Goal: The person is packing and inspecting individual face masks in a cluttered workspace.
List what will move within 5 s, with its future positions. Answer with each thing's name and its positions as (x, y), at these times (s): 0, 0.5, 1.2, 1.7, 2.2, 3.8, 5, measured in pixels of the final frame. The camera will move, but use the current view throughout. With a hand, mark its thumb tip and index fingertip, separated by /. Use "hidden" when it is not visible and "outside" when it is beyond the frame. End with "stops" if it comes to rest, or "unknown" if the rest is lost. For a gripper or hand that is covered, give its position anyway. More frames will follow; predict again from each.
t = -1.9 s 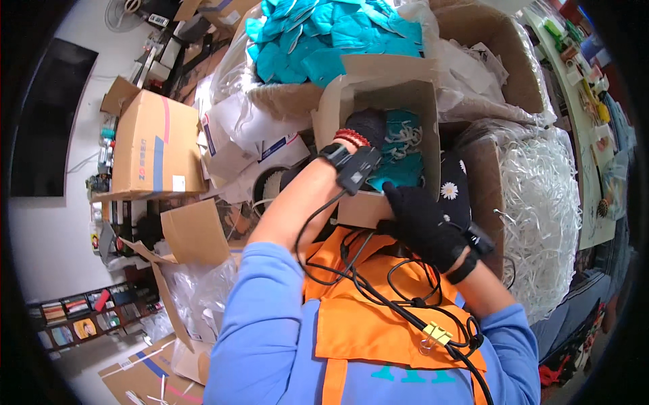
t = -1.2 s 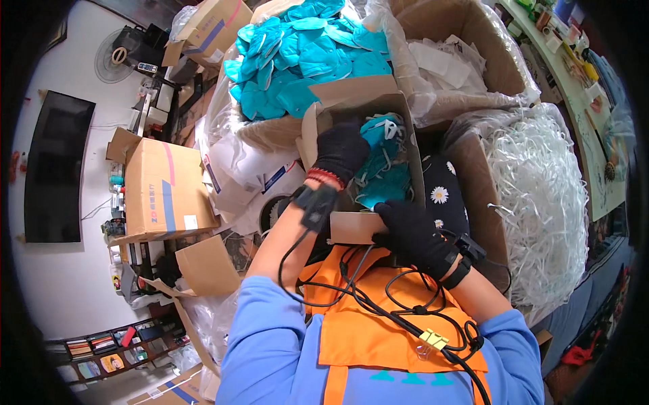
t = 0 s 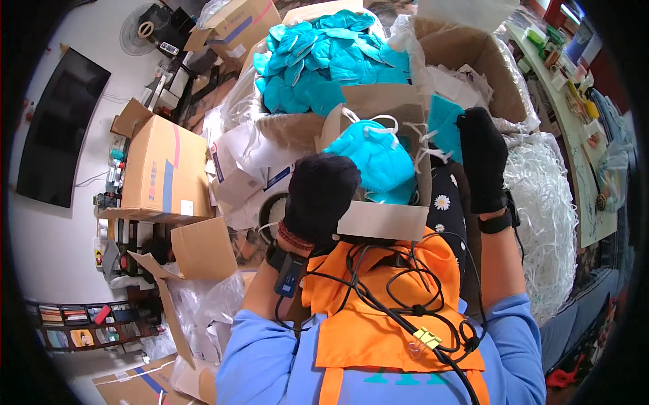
stack of teal face masks: (373, 157) (389, 191) (391, 161) (382, 154) (390, 177) (389, 205) (369, 36)
teal face mask: (446, 128) (421, 135) (393, 157) (384, 152) (392, 175) (390, 203) (369, 36)
bunch of white elastic straps: hidden hidden (396, 194) (394, 194) (467, 142) (521, 133) (427, 179)
left hand: (350, 183)/(354, 174) (368, 185)/(369, 175) (357, 150)/(381, 153) (378, 175)/(375, 162) (375, 190)/(389, 199) (398, 229)/(401, 224) (343, 41)/(358, 44)
right hand: (467, 125)/(466, 115) (442, 137)/(437, 118) (420, 159)/(415, 156) (403, 201)/(402, 195) (479, 132)/(475, 116) (532, 131)/(529, 120) (433, 168)/(422, 168)

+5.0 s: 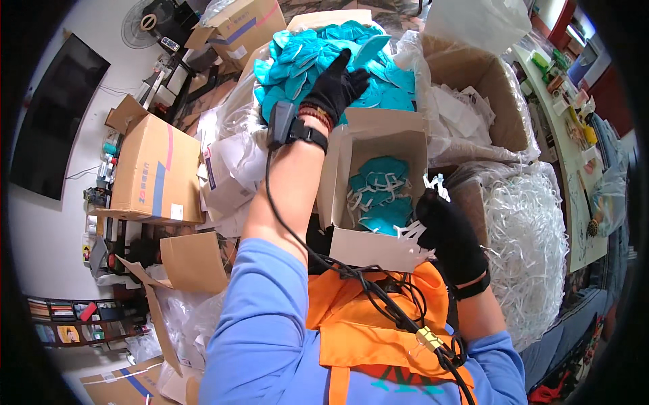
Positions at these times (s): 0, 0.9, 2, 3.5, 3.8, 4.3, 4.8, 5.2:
bunch of white elastic straps: (422, 213) (432, 217) (428, 227) (438, 232) (435, 229) (421, 242) (404, 255) (420, 272)
small white plastic clips: hidden hidden hidden (410, 228) (391, 218) hidden hidden hidden
left hand: (341, 56)/(356, 59) (419, 231)/(421, 228) (430, 244)/(444, 230) (405, 258)/(413, 246) (394, 248)/(396, 240) (406, 270)/(418, 250) (383, 266)/(379, 260) (405, 269)/(416, 269)
right hand: (429, 202)/(418, 200) (454, 187)/(447, 165) (437, 198)/(429, 185) (476, 182)/(471, 168) (486, 187)/(482, 174) (388, 270)/(383, 216) (405, 267)/(400, 261) (416, 283)/(400, 269)

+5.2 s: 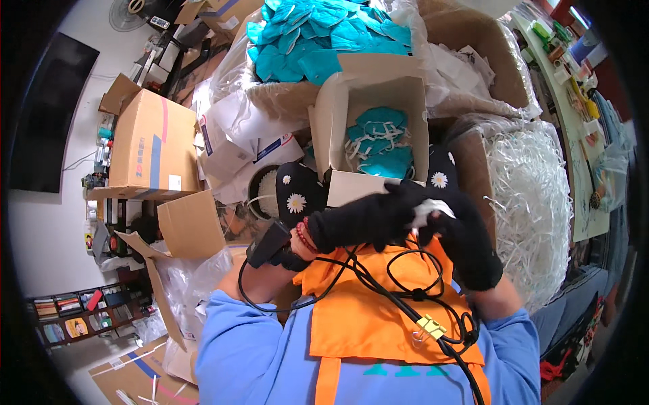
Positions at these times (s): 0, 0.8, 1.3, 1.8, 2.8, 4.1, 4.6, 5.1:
bunch of white elastic straps: (430, 211) (475, 266) (408, 208) (426, 197) hidden (424, 313) (508, 210) (470, 212)
small white plastic clips: hidden (416, 264) hidden hidden hidden hidden hidden (255, 189)
left hand: (413, 210)/(424, 212) (403, 276)/(401, 269) (423, 230)/(424, 219) (412, 224)/(416, 209) (451, 238)/(466, 229) (397, 325)/(387, 316) (272, 186)/(269, 173) (246, 180)/(259, 178)
right hand: (428, 215)/(409, 202) (463, 279)/(450, 281) (420, 187)/(394, 194) (414, 204)/(409, 182) (472, 242)/(444, 191) (545, 334)/(518, 312) (545, 160)/(533, 138) (500, 167)/(494, 142)

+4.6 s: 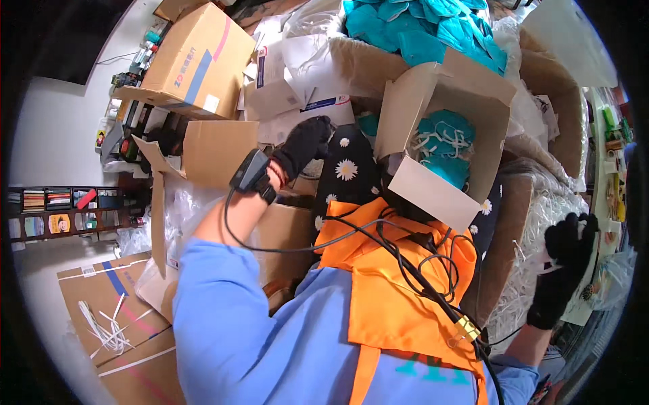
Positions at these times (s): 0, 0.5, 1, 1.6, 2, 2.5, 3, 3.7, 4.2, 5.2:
stack of teal face masks: hidden hidden hidden hidden hidden hidden (470, 116) (486, 123) (480, 121) (457, 126)
bunch of white elastic straps: (537, 263) (508, 249) (557, 236) hidden hidden hidden hidden hidden hidden hidden
bunch of white elastic straps: hidden hidden hidden hidden hidden hidden (460, 132) (441, 122) (427, 129) (469, 150)
left hand: (326, 143)/(328, 129) (294, 127)/(308, 129) (302, 139)/(302, 131) (451, 119)/(444, 114) (433, 137)/(427, 131) (429, 137)/(425, 132) (451, 118)/(449, 107) (430, 95)/(438, 91) (410, 103)/(421, 72) (442, 131)/(438, 115)
right hand: (583, 236)/(581, 213) (550, 224)/(551, 199) (566, 236)/(571, 220) (582, 287)/(589, 288) (566, 271)/(569, 275) (544, 256)/(548, 257) (531, 224)/(539, 220) (501, 154)/(499, 144) (496, 159)/(498, 149) (507, 163)/(519, 148)

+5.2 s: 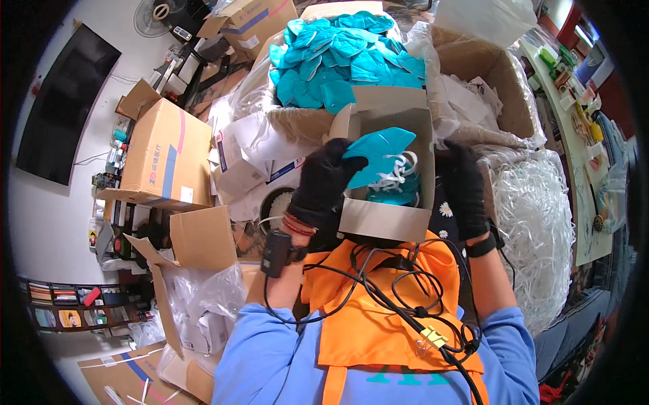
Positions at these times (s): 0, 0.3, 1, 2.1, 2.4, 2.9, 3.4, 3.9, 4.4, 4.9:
stack of teal face masks: (379, 155) (387, 160) (395, 146) (400, 143) (389, 133) (395, 163) (392, 169) (371, 140) (408, 171) (379, 221)
bunch of white elastic straps: (398, 170) (393, 191) (397, 186) (407, 194) (398, 174) (421, 194) (442, 168) (413, 178) (446, 171) (521, 157)
left hand: (367, 165)/(360, 152) (375, 154)/(370, 142) (383, 170)/(359, 119) (396, 169)/(399, 158) (385, 151)/(384, 145) (402, 189)/(404, 186) (393, 209)/(399, 194) (374, 166)/(379, 158) (404, 198)/(410, 190) (373, 231)/(381, 215)
right hand: (443, 163)/(448, 144) (411, 165)/(408, 141) (407, 182)/(398, 173) (420, 162)/(412, 154) (402, 182)/(398, 184) (426, 184)/(421, 184) (453, 165)/(448, 155) (414, 214)/(409, 193) (452, 161)/(450, 146) (520, 148)/(519, 138)

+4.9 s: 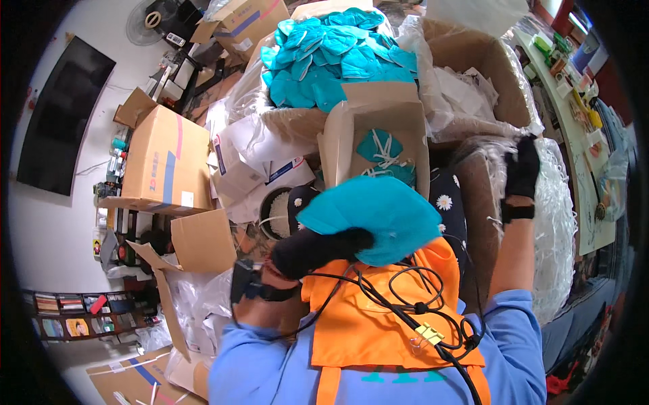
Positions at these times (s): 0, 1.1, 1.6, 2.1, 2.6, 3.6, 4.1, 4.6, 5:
stack of teal face masks: (373, 218) (370, 138) (378, 154) (390, 191) (349, 20) hidden hidden hidden hidden
bunch of white elastic straps: (519, 148) (412, 164) (399, 200) (536, 144) (439, 165) (443, 166) (446, 174) (457, 182) (442, 196)
left hand: (367, 227)/(375, 212) (374, 153)/(374, 142) (366, 165)/(365, 152) (382, 200)/(379, 188) (336, 26)/(346, 30) (423, 193)/(431, 191) (415, 202)/(417, 203) (412, 197)/(418, 193) (429, 230)/(442, 202)
right hand: (517, 139)/(517, 129) (400, 178)/(408, 154) (395, 196)/(388, 193) (526, 146)/(530, 140) (434, 174)/(431, 170) (464, 152)/(465, 123) (475, 148)/(475, 128) (464, 155)/(465, 127) (453, 161)/(456, 133)

